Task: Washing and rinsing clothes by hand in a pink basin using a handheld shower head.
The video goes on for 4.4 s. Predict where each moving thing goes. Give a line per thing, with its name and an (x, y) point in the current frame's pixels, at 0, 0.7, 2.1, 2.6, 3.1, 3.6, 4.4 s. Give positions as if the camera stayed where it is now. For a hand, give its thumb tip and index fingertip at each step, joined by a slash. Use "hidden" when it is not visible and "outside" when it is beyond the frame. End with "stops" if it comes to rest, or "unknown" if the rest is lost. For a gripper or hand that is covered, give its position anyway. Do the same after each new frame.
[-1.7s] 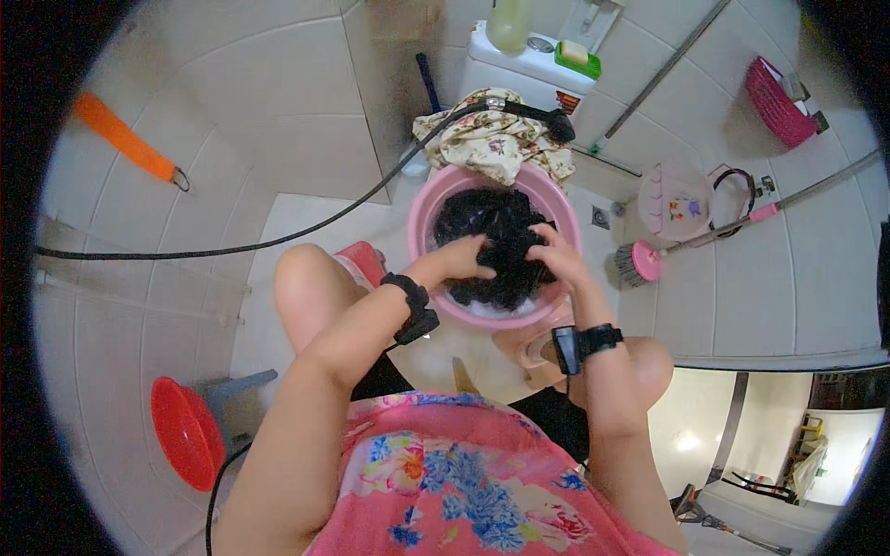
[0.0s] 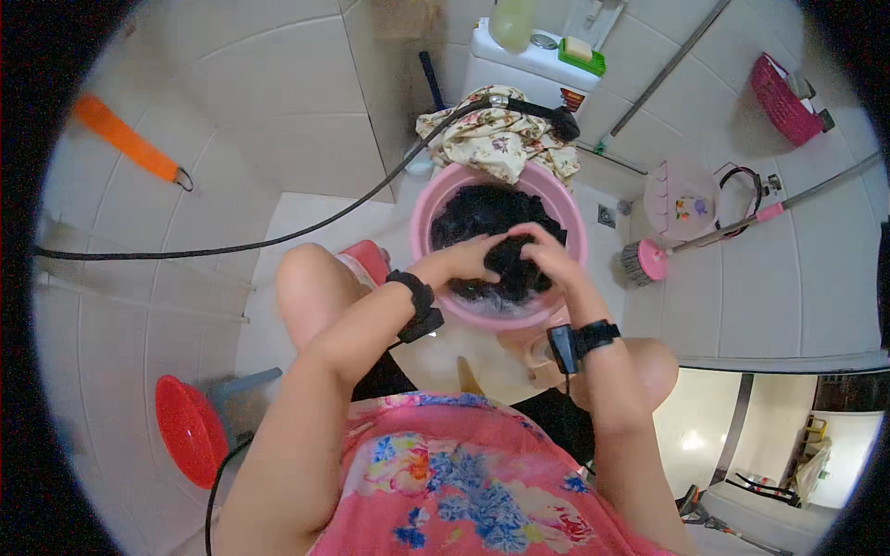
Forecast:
small black garment: (515, 267) (512, 242) (544, 192) (499, 279) (496, 281) (497, 245) (520, 250)
left hand: (494, 280)/(505, 242) (498, 266)/(499, 223) (534, 235)/(534, 184) (480, 304)/(495, 255) (466, 295)/(480, 270) (492, 231)/(502, 265) (520, 216)/(538, 239)
right hand: (523, 256)/(512, 236) (523, 260)/(524, 220) (544, 202)/(538, 162) (523, 280)/(512, 245) (522, 281)/(515, 257) (517, 245)/(512, 210) (549, 203)/(523, 203)

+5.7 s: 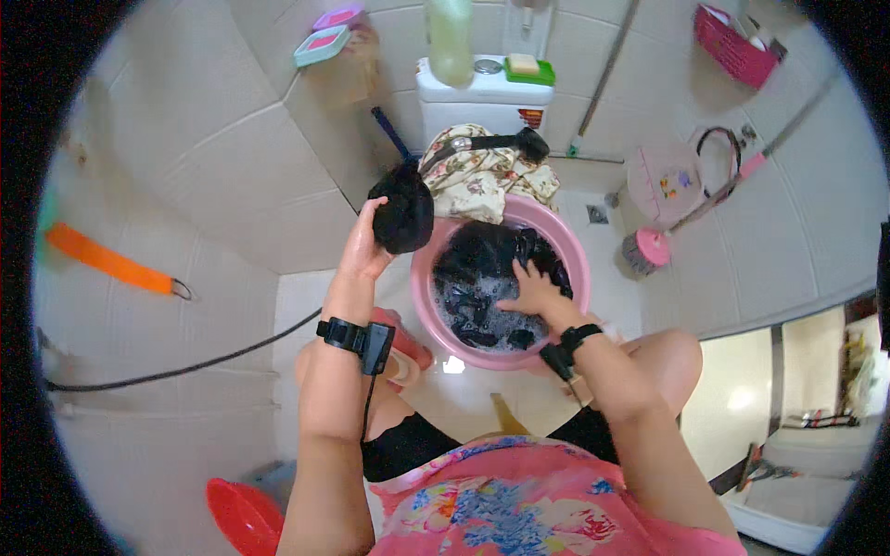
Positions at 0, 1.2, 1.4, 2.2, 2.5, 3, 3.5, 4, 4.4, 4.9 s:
small black garment: (402, 210) (369, 201) (376, 200) (377, 210) (383, 210) (389, 218) (385, 215) stops
large black garment: (501, 271) (581, 196) (567, 217) (528, 249) (543, 252) (563, 252) (557, 260) (557, 250) (542, 264) (550, 262)
left hand: (384, 200)/(401, 199) (350, 182)/(367, 180) (356, 181)/(371, 181) (359, 186)/(374, 186) (371, 187)/(386, 190) (380, 194)/(396, 198) (373, 190)/(389, 195) (370, 189)/(385, 194) (373, 190)/(387, 194) (365, 190)/(379, 194)
right hand: (498, 309)/(515, 260) (572, 133)/(564, 136) (547, 160)/(546, 165) (502, 280)/(494, 259) (534, 272)/(520, 228) (577, 212)/(552, 205) (561, 262)/(559, 224) (573, 193)/(566, 183) (533, 283)/(519, 269) (558, 247)/(555, 233)

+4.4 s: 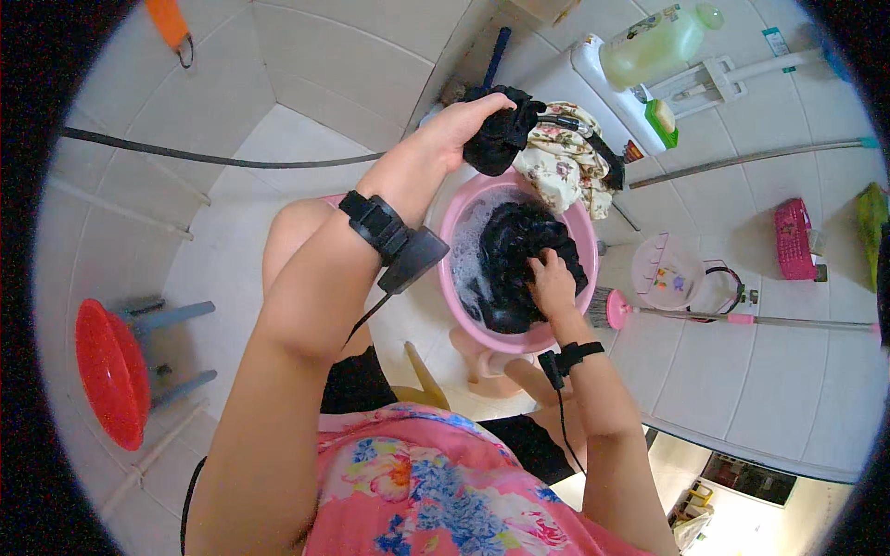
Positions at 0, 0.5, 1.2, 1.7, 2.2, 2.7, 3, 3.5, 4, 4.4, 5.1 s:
small black garment: (501, 132) (496, 128) (492, 122) (490, 123) (502, 130) (518, 148) (550, 152) (513, 127) (515, 103) (478, 97) (516, 204)
large black garment: (523, 260) (530, 263) (586, 252) (513, 261) (519, 265) (591, 259) (615, 216) (549, 219) (548, 179) (553, 199) (722, 229)
left hand: (512, 104)/(517, 118) (506, 97)/(510, 111) (499, 89)/(509, 104) (498, 92)/(507, 106) (514, 105)/(517, 117) (530, 133)/(529, 138) (566, 175)/(567, 146) (551, 160)/(561, 161) (559, 126)/(584, 138) (540, 119)/(561, 130) (540, 183)/(547, 187)
right hand: (535, 279)/(532, 259) (578, 266)/(582, 253) (680, 247)/(672, 225) (523, 265)/(555, 237) (543, 270)/(553, 257) (669, 235)/(663, 230) (689, 153)/(673, 153) (606, 102)/(592, 104) (500, 231)/(546, 191) (616, 255)/(616, 222) (865, 237)/(849, 191)

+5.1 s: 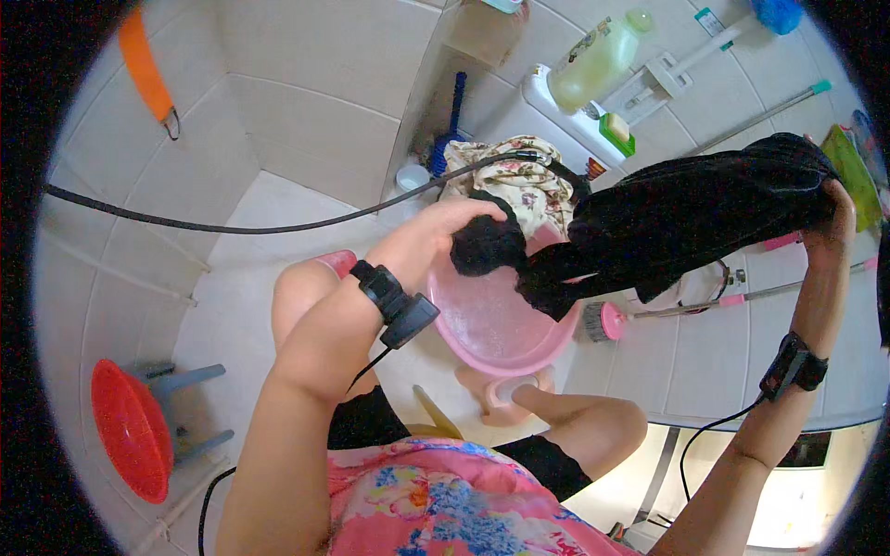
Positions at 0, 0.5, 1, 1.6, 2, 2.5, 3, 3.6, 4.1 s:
small black garment: (488, 239) (489, 219) (480, 214) (480, 210) (477, 210) (478, 215) (477, 221) (484, 238) (561, 205)
large black garment: (681, 220) (540, 271) (495, 280) (514, 292) (609, 262) (601, 254) (504, 282) (491, 285) (586, 273)
left hand: (506, 216)/(513, 219) (495, 193)/(500, 196) (493, 194)/(497, 197) (492, 186)/(498, 190) (489, 185)/(497, 190) (493, 190)/(498, 192) (491, 198)/(493, 199) (504, 222)/(503, 217) (575, 248)/(571, 202)
right hand: (821, 179)/(797, 142) (597, 244)/(583, 223) (484, 332)/(497, 293) (572, 300)/(563, 280) (721, 259)/(707, 208) (717, 229)/(704, 219) (542, 314)/(541, 287) (529, 315)/(528, 303) (634, 242)/(624, 212)

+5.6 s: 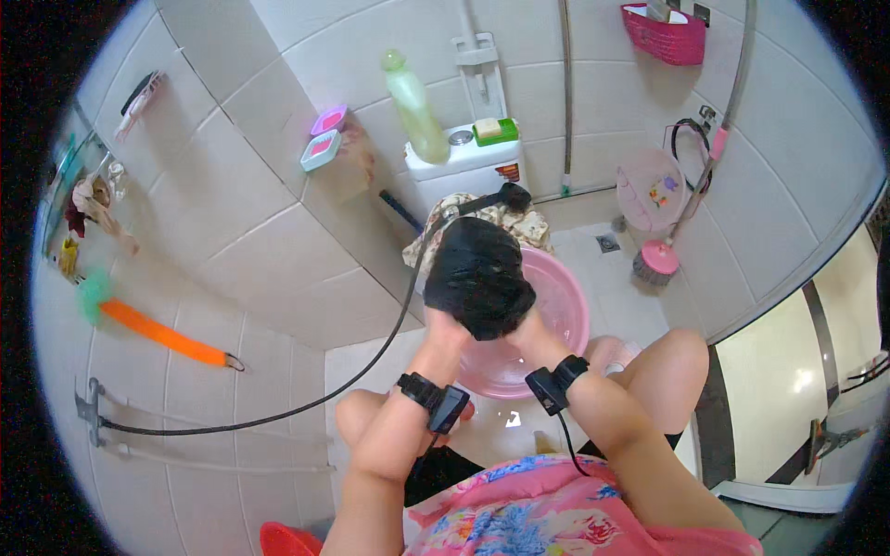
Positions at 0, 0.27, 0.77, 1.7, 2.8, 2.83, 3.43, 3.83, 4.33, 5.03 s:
large black garment: (480, 278) (479, 284) (493, 300) hidden hidden hidden (421, 306) (384, 287) (391, 279) (393, 284)
cream floral garment: (452, 215) (452, 215) (452, 215) (452, 215) (447, 233) (443, 229) (460, 193) (452, 272) (478, 327) (493, 311)
black handheld shower head: (499, 199) (499, 199) (499, 199) (490, 201) hidden hidden (468, 208) stops
left hand: (446, 259)/(464, 246) (450, 275)/(470, 263) (459, 283)/(486, 273) unknown
right hand: (516, 268)/(488, 261) (506, 265)/(480, 269) (534, 310)/(514, 317) (503, 204)/(495, 186) (474, 196)/(483, 185) (472, 188)/(480, 178) (520, 69)/(519, 66) (535, 187)/(534, 154) (537, 339)/(503, 329) (529, 344)/(505, 332)

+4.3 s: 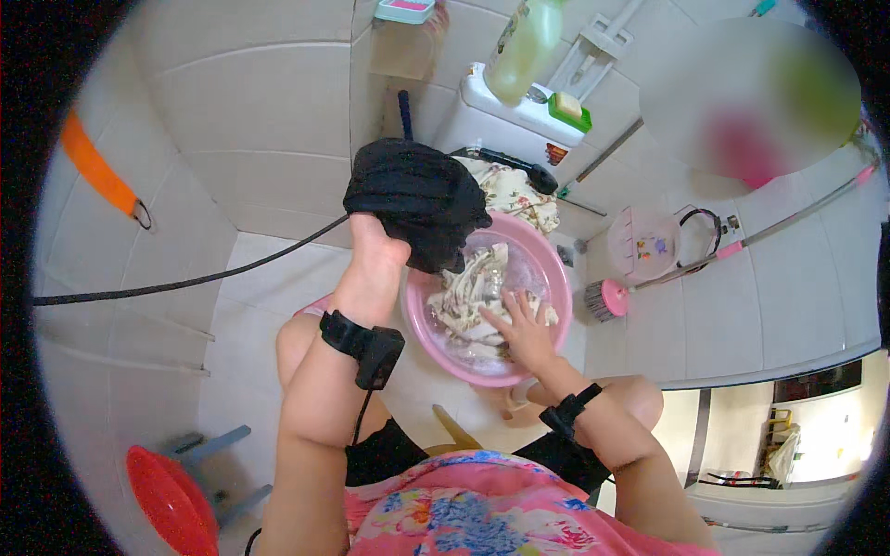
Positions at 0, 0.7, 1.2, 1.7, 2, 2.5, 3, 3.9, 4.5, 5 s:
large black garment: (417, 200) (417, 207) (419, 202) (419, 201) (423, 205) (454, 217) (505, 250) (525, 272) (563, 241) (554, 228)
cream floral garment: (480, 300) (475, 282) (505, 284) (536, 274) (503, 289) (496, 297) (493, 322) stops
left hand: (372, 170)/(396, 162) (391, 171)/(415, 162) (379, 169)/(401, 165) (377, 168)/(402, 165) (381, 173)/(405, 170) (416, 183)/(440, 186) (484, 220)/(503, 218) (542, 254)/(551, 246) (262, 221)/(270, 210) (195, 532)/(208, 508)
right hand: (513, 331)/(486, 307) (486, 327)/(467, 303) (568, 284)/(566, 237) (609, 247)/(604, 206) (547, 293)/(541, 252) (497, 330)/(482, 292) (528, 294)/(530, 233) (556, 260)/(542, 254) (600, 244)/(580, 236) (587, 250)/(593, 224)

